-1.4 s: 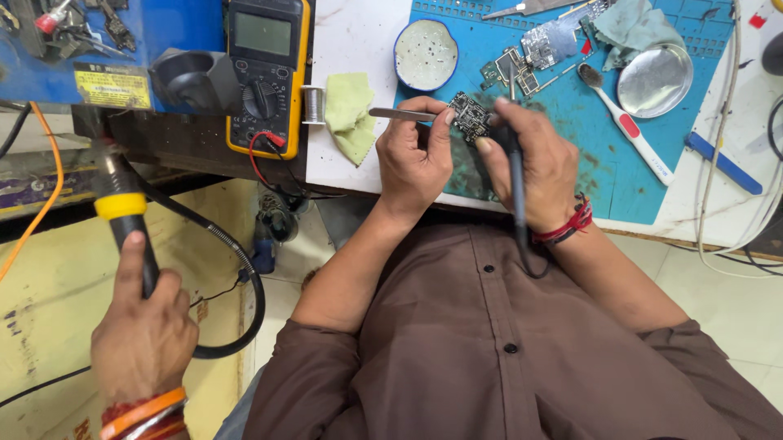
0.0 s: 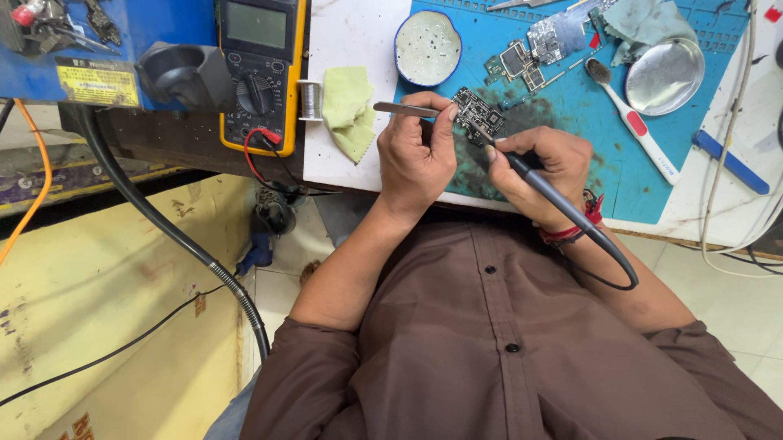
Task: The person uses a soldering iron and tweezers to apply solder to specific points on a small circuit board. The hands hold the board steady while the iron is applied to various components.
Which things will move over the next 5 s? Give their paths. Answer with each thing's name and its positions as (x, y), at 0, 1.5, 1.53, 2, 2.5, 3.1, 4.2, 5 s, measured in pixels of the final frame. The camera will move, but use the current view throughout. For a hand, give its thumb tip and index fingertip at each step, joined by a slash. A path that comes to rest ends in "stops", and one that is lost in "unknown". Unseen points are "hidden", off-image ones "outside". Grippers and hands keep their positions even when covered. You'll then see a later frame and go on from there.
grey soldering iron: (548, 192) (549, 193) (549, 192) (552, 197) (552, 193) (549, 189) (551, 191) (573, 184)
right hand: (494, 149)/(506, 146) (495, 152)/(506, 148) (495, 152)/(507, 148) (499, 153)/(513, 152) (498, 149)/(513, 149) (500, 147)/(513, 146) (503, 149)/(519, 149) (526, 142)/(537, 140)

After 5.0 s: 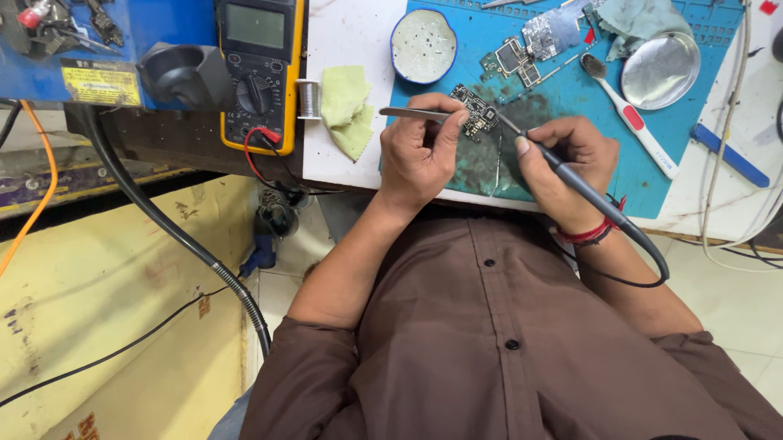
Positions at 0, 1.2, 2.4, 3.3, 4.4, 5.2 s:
grey soldering iron: (573, 180) (566, 179) (563, 186) (525, 169) (549, 180) (550, 182)
right hand: (525, 139)/(536, 137) (515, 138)/(528, 137) (513, 148)/(525, 147) (500, 127)/(498, 96) (498, 140)/(513, 137) (499, 143)/(512, 140)

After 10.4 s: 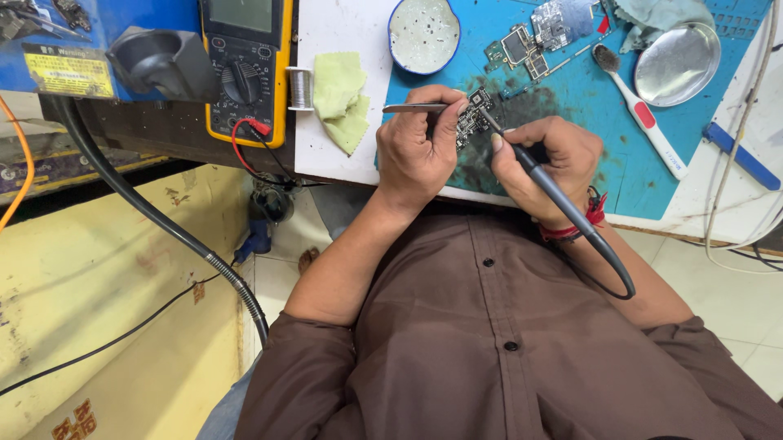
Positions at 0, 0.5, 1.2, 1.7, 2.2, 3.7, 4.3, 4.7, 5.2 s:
right hand: (499, 139)/(515, 136) (499, 138)/(514, 137) (504, 126)/(517, 117) (509, 129)/(522, 115) (504, 140)/(514, 132) stops

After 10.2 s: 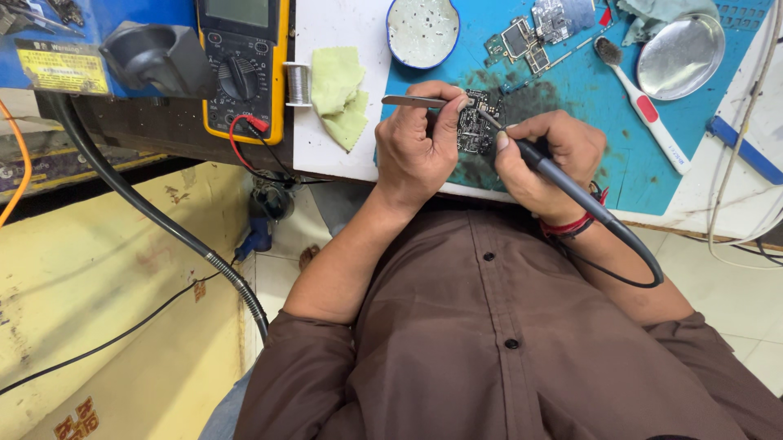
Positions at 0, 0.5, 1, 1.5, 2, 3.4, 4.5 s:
grey soldering iron: (560, 178) (561, 177) (565, 179) (565, 179) (579, 175) stops
right hand: (503, 135)/(519, 133) (503, 136)/(518, 130) (507, 135)/(522, 132) (506, 134)/(522, 132) (520, 131)/(537, 131) stops

